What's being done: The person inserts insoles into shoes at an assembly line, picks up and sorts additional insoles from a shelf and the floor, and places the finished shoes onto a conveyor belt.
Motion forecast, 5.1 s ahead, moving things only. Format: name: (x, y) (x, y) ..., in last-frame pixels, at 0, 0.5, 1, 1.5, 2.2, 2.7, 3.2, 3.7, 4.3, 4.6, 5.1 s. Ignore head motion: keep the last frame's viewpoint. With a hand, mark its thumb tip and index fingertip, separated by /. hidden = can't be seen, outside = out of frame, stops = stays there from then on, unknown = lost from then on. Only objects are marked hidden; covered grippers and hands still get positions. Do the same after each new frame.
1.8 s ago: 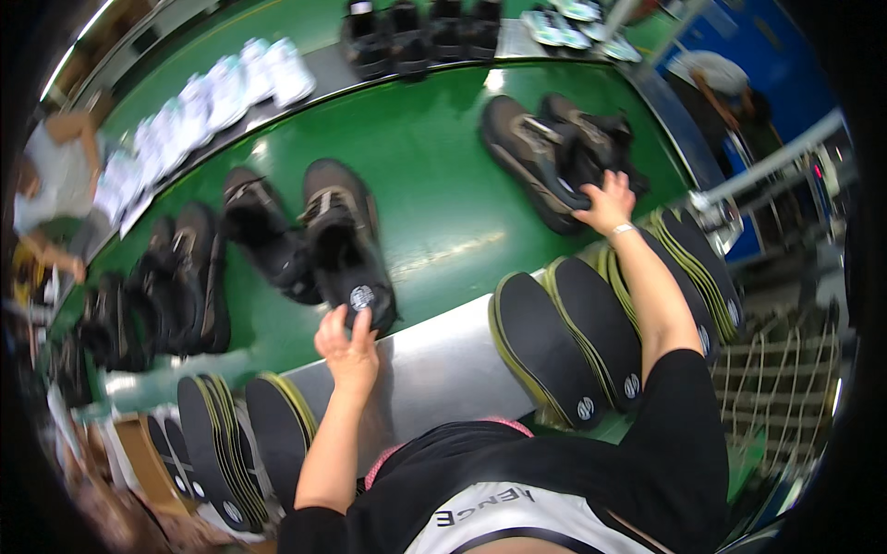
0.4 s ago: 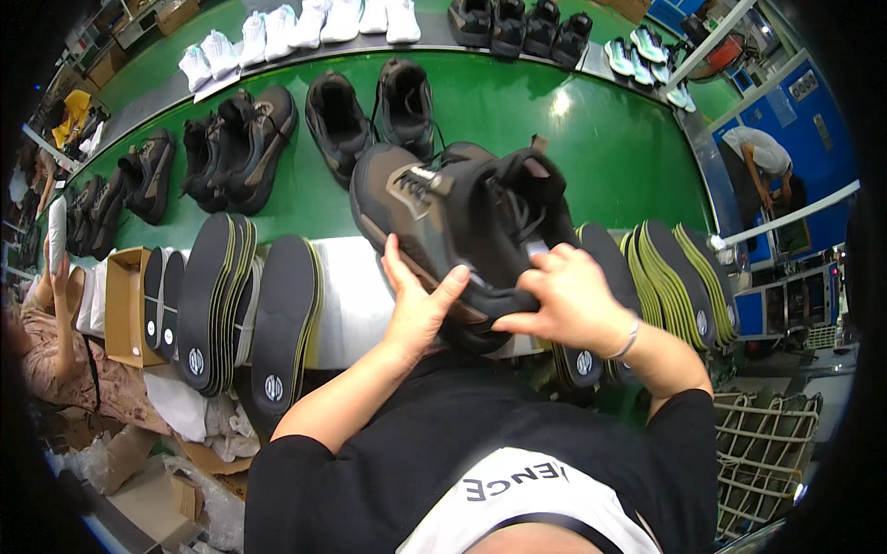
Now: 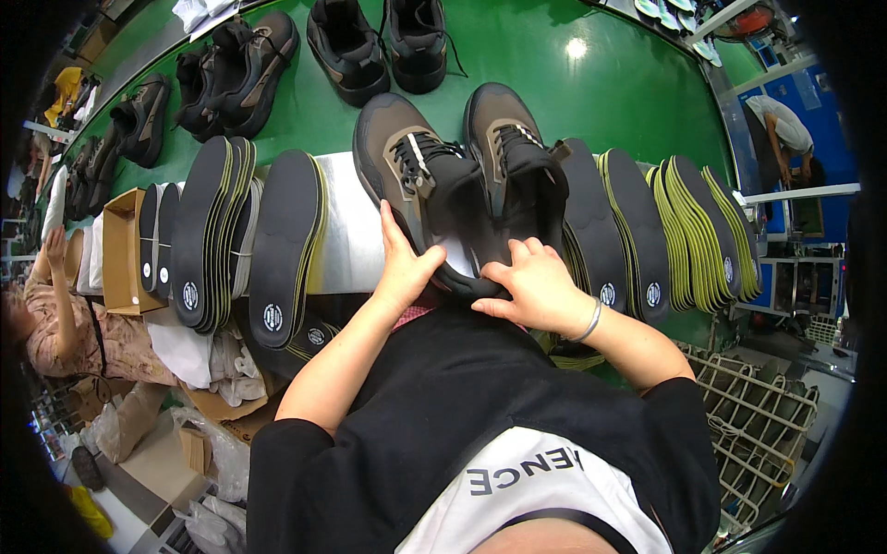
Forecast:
brown and black sneaker: (427, 194) (420, 196) (424, 205) (428, 202) (422, 194) (421, 221) (425, 195) (429, 196) (430, 196) (418, 201) (421, 204)
black and yellow-green insole: hidden hidden hidden hidden hidden hidden (638, 230) (624, 195) (464, 225) (440, 234) (425, 214)
left hand: (439, 249)/(383, 200) (422, 201)/(421, 164) (418, 169)/(410, 147) (408, 161)/(397, 132) (415, 171)/(409, 133) (395, 148)/(419, 148) (335, 169)/(354, 176) (439, 223)/(429, 163) (424, 147)/(417, 134) (407, 148)/(402, 140) (403, 145)/(394, 138)
right hand: (483, 309)/(497, 273) (463, 218)/(467, 176) (437, 147)/(439, 159) (437, 146)/(437, 156) (403, 239)/(414, 226) (403, 77)/(378, 126) (583, 238)/(601, 228) (614, 216)/(629, 222) (498, 272)/(513, 265) (483, 290)/(496, 282) (420, 238)/(432, 220)

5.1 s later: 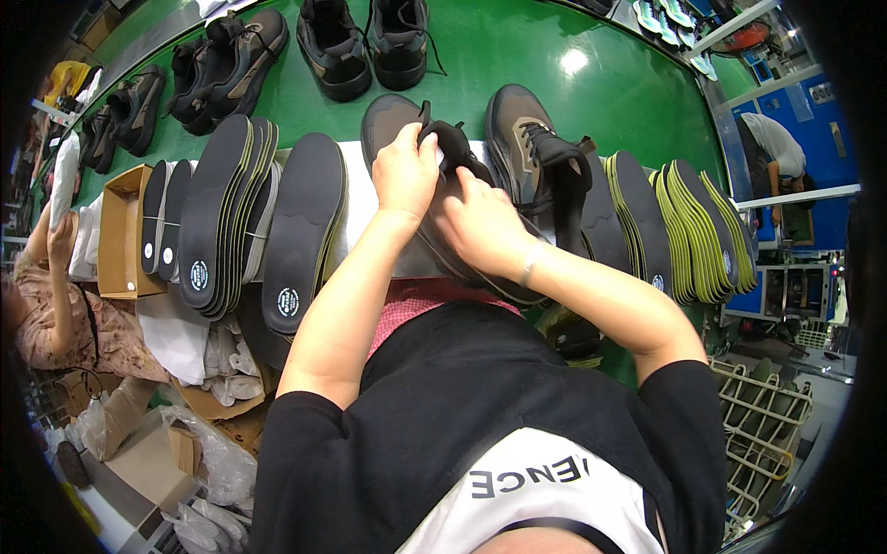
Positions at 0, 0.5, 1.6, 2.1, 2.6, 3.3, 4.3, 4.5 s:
brown and black sneaker: (441, 194) (438, 192) (437, 188) (438, 188) (441, 190) (424, 185) (429, 186) (431, 183)
black and yellow-green insole: (450, 201) (461, 212) (454, 223) (456, 207) (459, 209) (470, 234) hidden hidden
left hand: (432, 133)/(421, 127) (435, 135)/(422, 130) (436, 141)/(425, 134) (436, 140)/(428, 134) (438, 140)/(427, 132) (445, 144)/(434, 136) (447, 148)/(435, 138) (441, 153)/(428, 138)
right hand: (445, 223)/(456, 207) (484, 248)/(500, 237) (452, 221)/(461, 225) (460, 232)/(460, 228) (472, 248)/(474, 237) (482, 283)/(485, 253) (421, 200)/(411, 191) (412, 201)/(406, 192)

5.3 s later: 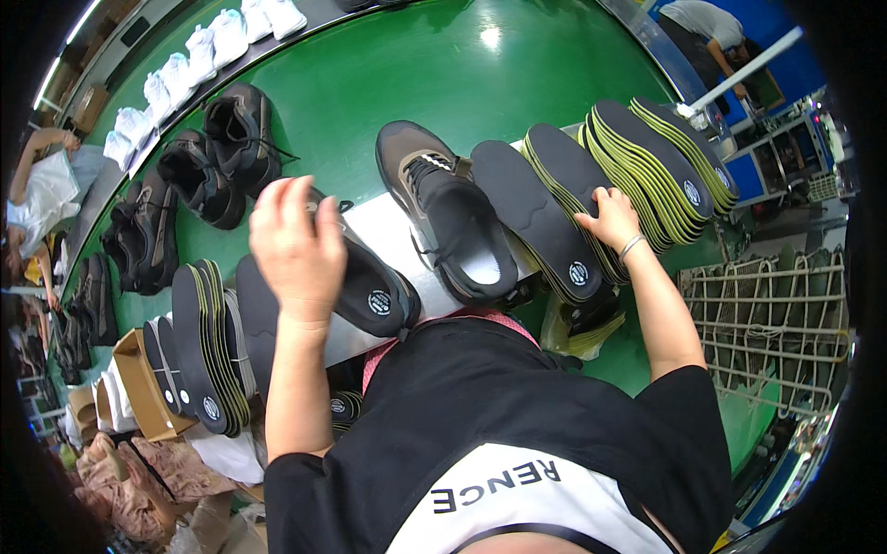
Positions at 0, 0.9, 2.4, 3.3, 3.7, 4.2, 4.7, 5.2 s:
brown and black sneaker: (446, 211) (446, 212) (444, 211) (438, 212) (439, 214) (437, 215) (437, 210) (432, 198)
black and yellow-green insole: (575, 187) (567, 196) (482, 244) (454, 236) (452, 228) (463, 241) (471, 254) (467, 259)
left hand: (326, 199)/(307, 181) (465, 198)/(444, 162) (430, 165)/(426, 167) (424, 176)/(422, 176) (433, 168)/(426, 169) (432, 166)/(424, 167) (435, 172)/(424, 170) (434, 187)/(426, 180)
right hand: (580, 218)/(598, 201) (598, 202)/(582, 217) (507, 301)/(530, 268) (458, 256)/(461, 251) (472, 254)/(474, 250) (493, 297)/(499, 285) (448, 239)/(444, 242) (400, 219)/(399, 211)

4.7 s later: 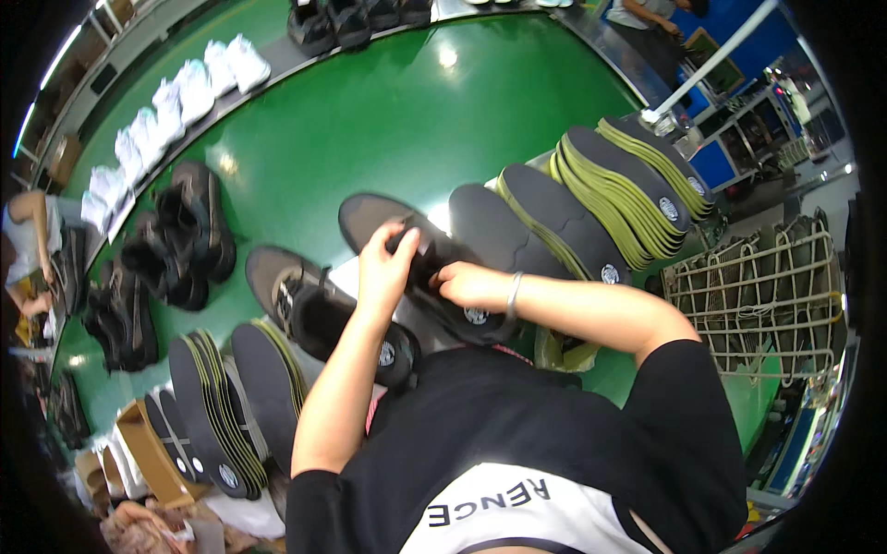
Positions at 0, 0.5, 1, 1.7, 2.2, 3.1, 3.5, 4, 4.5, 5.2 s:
brown and black sneaker: (423, 266) (409, 260) (417, 263) (424, 267) (432, 265) (431, 250) (426, 242) (422, 238) (429, 232) (426, 256)
left hand: (417, 230)/(405, 227) (418, 246)/(408, 238) (409, 240)/(400, 233) (406, 228)/(398, 228) (426, 243)/(411, 227) (433, 227)/(416, 224) (440, 229)/(422, 221) (438, 225)/(418, 218) (438, 223)/(418, 214) (425, 236)/(412, 228)
right hand: (436, 292)/(432, 294) (385, 271)/(383, 262) (393, 285)/(385, 272) (485, 337)/(485, 328) (438, 241)/(436, 224) (425, 247)/(420, 237) (429, 235)/(423, 227) (437, 223)/(430, 219) (434, 231)/(425, 229) (480, 330)/(480, 310)

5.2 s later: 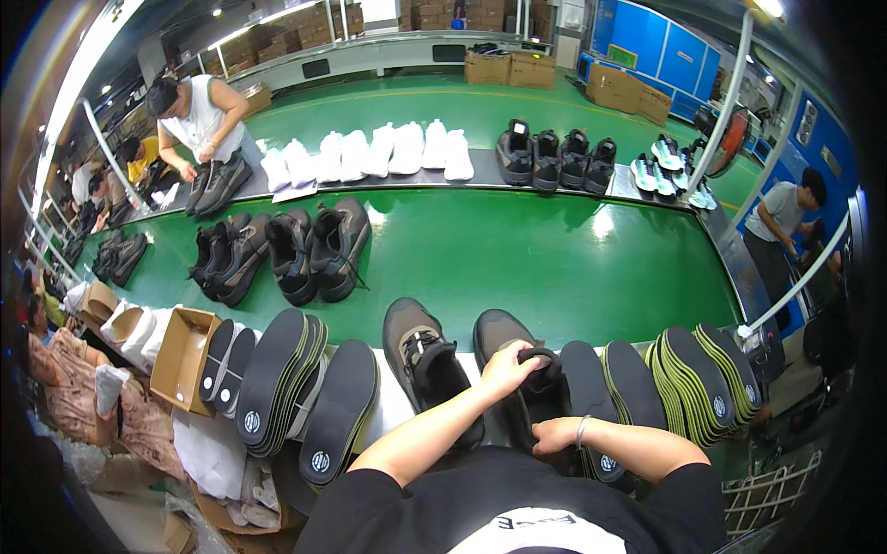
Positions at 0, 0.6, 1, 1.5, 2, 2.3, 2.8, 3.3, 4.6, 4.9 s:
brown and black sneaker: (427, 367) (428, 368) (430, 353) (409, 272) (401, 269) (401, 269) (401, 269) (401, 269) hidden hidden
brown and black sneaker: (524, 381) (495, 363) (493, 360) (460, 269) (458, 271) (458, 271) (458, 271) (458, 271) hidden hidden
dark-framed eyeglasses: hidden hidden hidden hidden hidden hidden (717, 467) (497, 538) outside hidden
left hand: (538, 361)/(530, 352) (487, 405)/(442, 382) (467, 371)/(447, 366) (432, 243)/(428, 229) (320, 312)/(508, 383) outside outside outside unknown
right hand: (534, 452)/(540, 439) (493, 435)/(496, 431) (522, 427)/(521, 413) (520, 458)/(519, 451) (515, 472)/(515, 466) (532, 469)/(530, 461) (699, 472)/(683, 440) (547, 465)/(522, 480) outside unknown

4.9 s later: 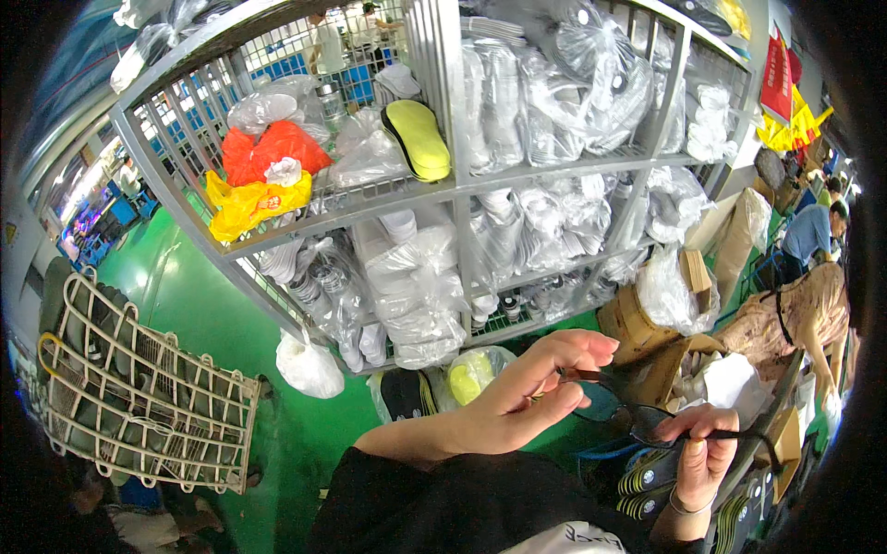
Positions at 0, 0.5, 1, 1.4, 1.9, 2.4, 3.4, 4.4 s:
dark-framed eyeglasses: (631, 413) (590, 404) (580, 403) (554, 373) (544, 379) (548, 381) (555, 385) (614, 411)
crumpled white tissue: (284, 172) (285, 171) (295, 128) (303, 134) (329, 150) (467, 242) (269, 161) hidden
left hand: (575, 394)/(598, 364) (297, 179)/(270, 170) (277, 146)/(286, 142) (317, 329)/(335, 283) (286, 539)/(210, 533) (437, 481)/(469, 431) (264, 171)/(256, 164) (594, 393)/(607, 386)
right hand: (696, 438)/(698, 428) (638, 398)/(641, 397) (611, 385)/(610, 387) (585, 370)/(586, 372) (562, 378)/(561, 377) (567, 371)/(567, 372) (580, 379)/(580, 381) (631, 433)/(631, 427)

